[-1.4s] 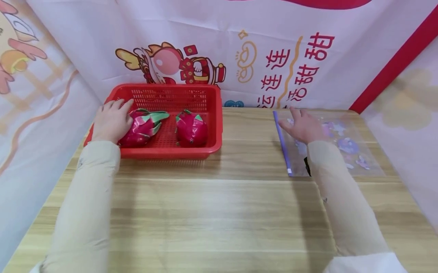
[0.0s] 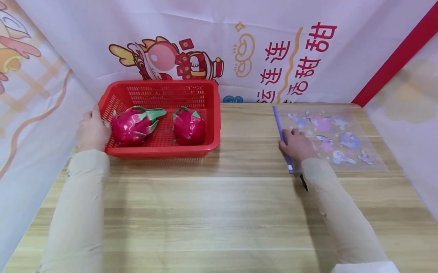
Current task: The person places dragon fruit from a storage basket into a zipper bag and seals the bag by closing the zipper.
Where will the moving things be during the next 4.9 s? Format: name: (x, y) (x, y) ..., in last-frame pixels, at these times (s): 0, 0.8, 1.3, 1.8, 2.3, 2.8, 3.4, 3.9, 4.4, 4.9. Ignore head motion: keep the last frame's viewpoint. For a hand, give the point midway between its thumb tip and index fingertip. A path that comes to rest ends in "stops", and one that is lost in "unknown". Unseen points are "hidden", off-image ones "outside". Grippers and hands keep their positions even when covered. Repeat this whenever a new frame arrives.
clear zipper bag with purple zip: (326, 137) (326, 136) (328, 134) (326, 133) (322, 131) (316, 131) stops
right hand: (278, 136) (281, 137) (287, 130) (288, 128) (285, 127) (287, 119) (292, 118) (296, 122) (296, 115) (294, 116)

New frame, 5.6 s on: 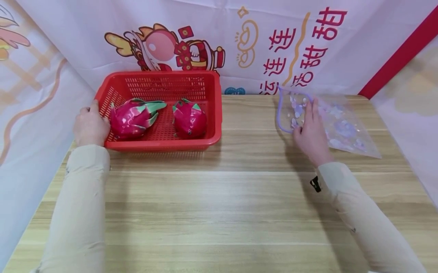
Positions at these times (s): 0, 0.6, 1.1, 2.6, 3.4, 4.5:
left hand: (98, 107) (96, 106) (94, 103) (187, 118) (190, 122) (190, 120)

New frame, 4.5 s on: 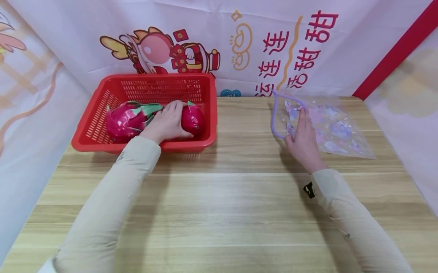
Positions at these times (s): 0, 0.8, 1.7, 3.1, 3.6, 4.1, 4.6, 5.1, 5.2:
pink dragon fruit: (189, 121) (189, 119) (189, 118) (188, 117) (185, 111) (187, 101) (184, 96) (188, 93) (193, 94)
left hand: (186, 122) (184, 120) (188, 117) (184, 117) (182, 112) (181, 104) (181, 97) (187, 95) (190, 95)

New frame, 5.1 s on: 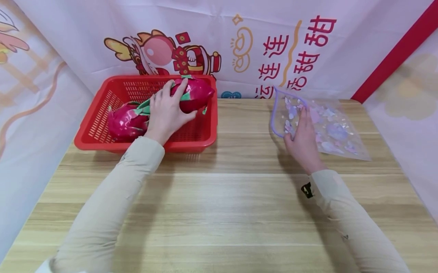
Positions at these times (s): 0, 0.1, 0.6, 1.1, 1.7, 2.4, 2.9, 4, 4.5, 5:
clear zipper bag with purple zip: (318, 127) (317, 127) (316, 124) (316, 120) (310, 122) (304, 125) (302, 126) stops
pink dragon fruit: (190, 94) (194, 95) (206, 92) (223, 91) (243, 100) (254, 109) (257, 111) (257, 120) (257, 123) (254, 124)
left hand: (188, 96) (192, 96) (203, 94) (222, 93) (242, 102) (253, 110) (256, 113) (256, 119) (256, 122) (248, 124)
right hand: (292, 120) (291, 120) (288, 117) (288, 112) (282, 116) (272, 119) (270, 120) (269, 128) stops

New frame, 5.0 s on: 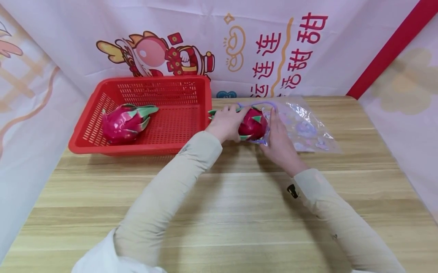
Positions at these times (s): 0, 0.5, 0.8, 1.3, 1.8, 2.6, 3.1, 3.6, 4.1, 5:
pink dragon fruit: (249, 123) (248, 122) (249, 122) (254, 119) (260, 117) (263, 118) (264, 123) (264, 124) (267, 121) (273, 112)
left hand: (242, 124) (237, 120) (239, 122) (246, 120) (251, 119) (253, 122) (250, 123) (251, 120) (251, 119) (254, 116)

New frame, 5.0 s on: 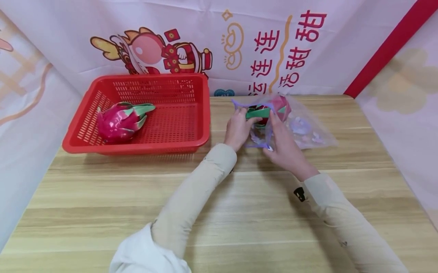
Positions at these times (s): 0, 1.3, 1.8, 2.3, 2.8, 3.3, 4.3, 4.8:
left hand: (252, 115) (251, 110) (252, 110) (254, 108) (253, 109) (251, 109) (244, 115) (235, 116)

